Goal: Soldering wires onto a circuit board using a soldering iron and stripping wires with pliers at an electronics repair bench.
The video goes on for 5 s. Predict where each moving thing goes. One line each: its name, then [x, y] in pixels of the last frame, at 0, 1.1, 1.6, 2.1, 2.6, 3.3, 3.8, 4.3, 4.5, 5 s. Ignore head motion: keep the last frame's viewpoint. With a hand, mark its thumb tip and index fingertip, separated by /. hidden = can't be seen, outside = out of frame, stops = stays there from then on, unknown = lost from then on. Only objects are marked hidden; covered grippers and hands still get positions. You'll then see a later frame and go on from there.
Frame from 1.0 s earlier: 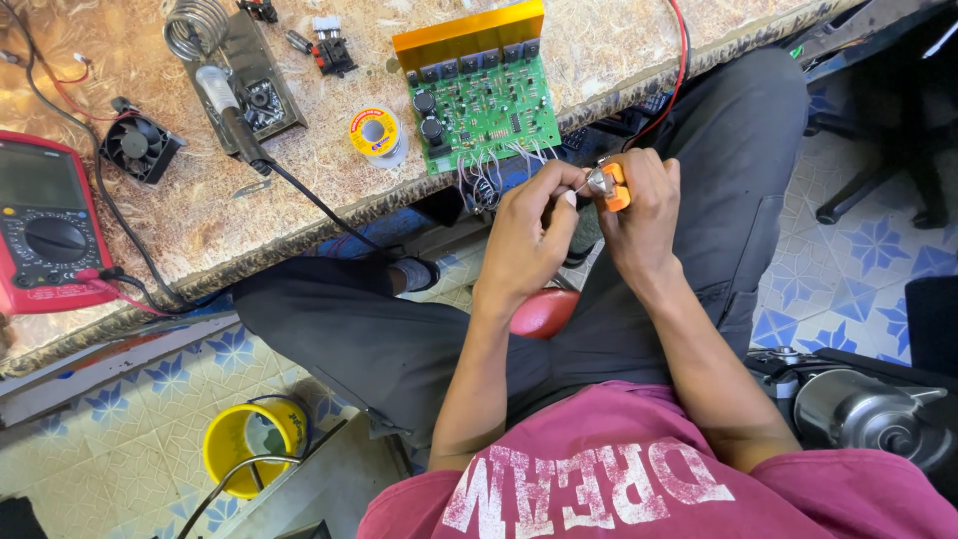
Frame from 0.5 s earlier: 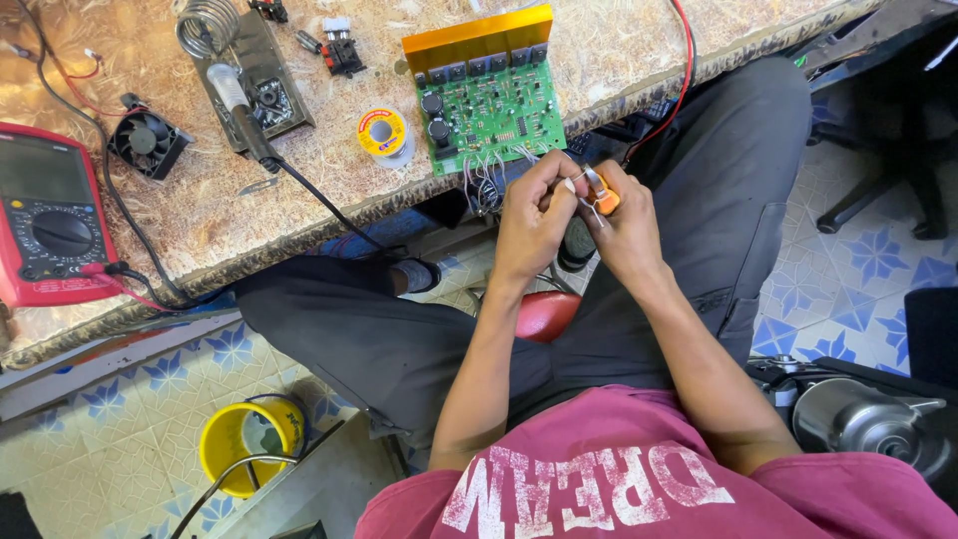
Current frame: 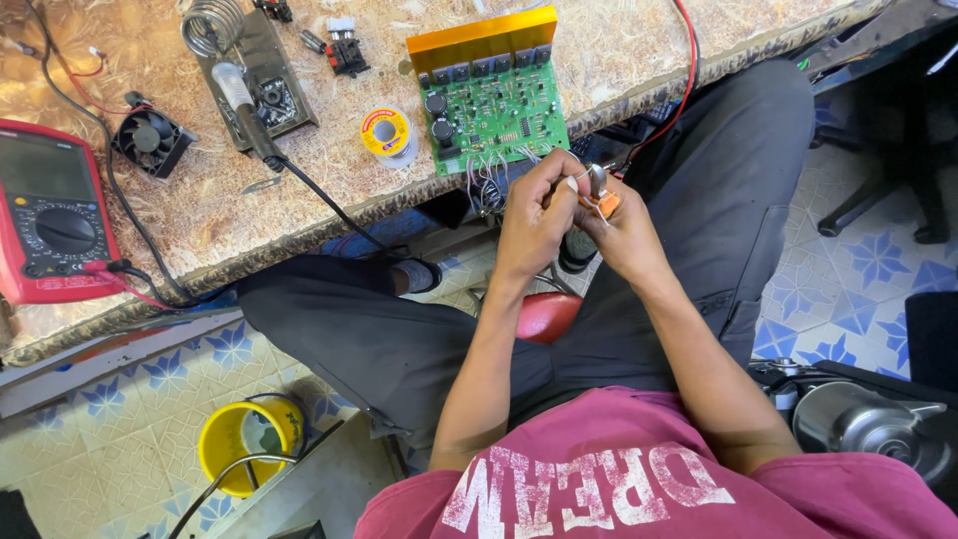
orange-handled cutting pliers: [606, 198] [607, 185] [611, 41] stops
soldering iron: [233, 87] [233, 87] [233, 87] [233, 87] [244, 98] [742, 188] [797, 251] [781, 232] [769, 239] [740, 234]
solder spool with yellow label: [388, 135] [388, 135] [388, 135] [388, 135] [388, 135] [388, 135] [388, 135] [387, 137] [349, 190] [625, 284]
white lead wire: [579, 195] [583, 197] [570, 184] stops
left hand: [575, 189]/[591, 196] [587, 167]/[602, 168] [574, 225]/[592, 221] [261, 207]/[253, 197] [312, 207]/[315, 170] [753, 369]/[770, 352] [391, 170]/[318, 131] [405, 149]/[360, 124] [406, 185]/[330, 177] [661, 323]/[647, 249]
right hand: [562, 209]/[576, 206] [565, 204]/[568, 193] [613, 70]/[632, 21] [663, 23]/[668, 12] [738, 152]/[722, 160] [701, 226]/[766, 186] [797, 299]/[818, 268] [782, 280]/[782, 244] [769, 293]/[766, 246] [674, 276]/[725, 256]

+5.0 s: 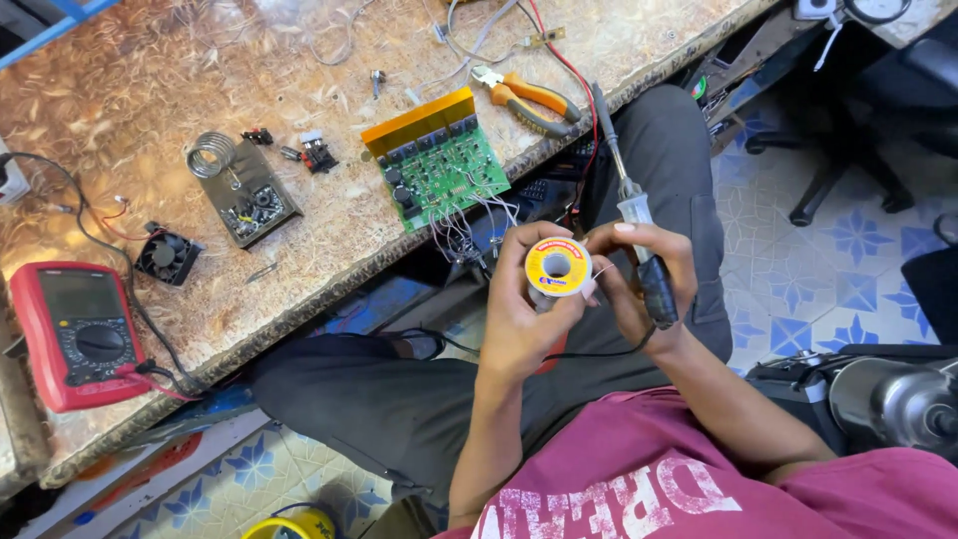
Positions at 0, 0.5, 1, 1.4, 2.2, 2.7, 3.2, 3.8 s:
soldering iron: [635, 210] [633, 213] [634, 203] [607, 214] [662, 214] [645, 205] [591, 186] [551, 184]
solder spool with yellow label: [555, 268] [521, 262] [535, 262] [511, 268] [447, 258] [462, 249] [461, 250] [455, 252]
left hand: [592, 291]/[565, 236] [570, 273]/[556, 251] [570, 288]/[548, 263] [540, 288]/[535, 276] [484, 256]/[488, 229] [499, 252]/[501, 238] [500, 255]/[497, 246] [495, 253]/[498, 226]
right hand: [593, 253]/[620, 225] [589, 258]/[615, 231] [591, 245]/[615, 222] [570, 252]/[589, 228] [685, 231]/[690, 217] [652, 243]/[653, 209] [553, 221]/[566, 191] [521, 213]/[529, 195]

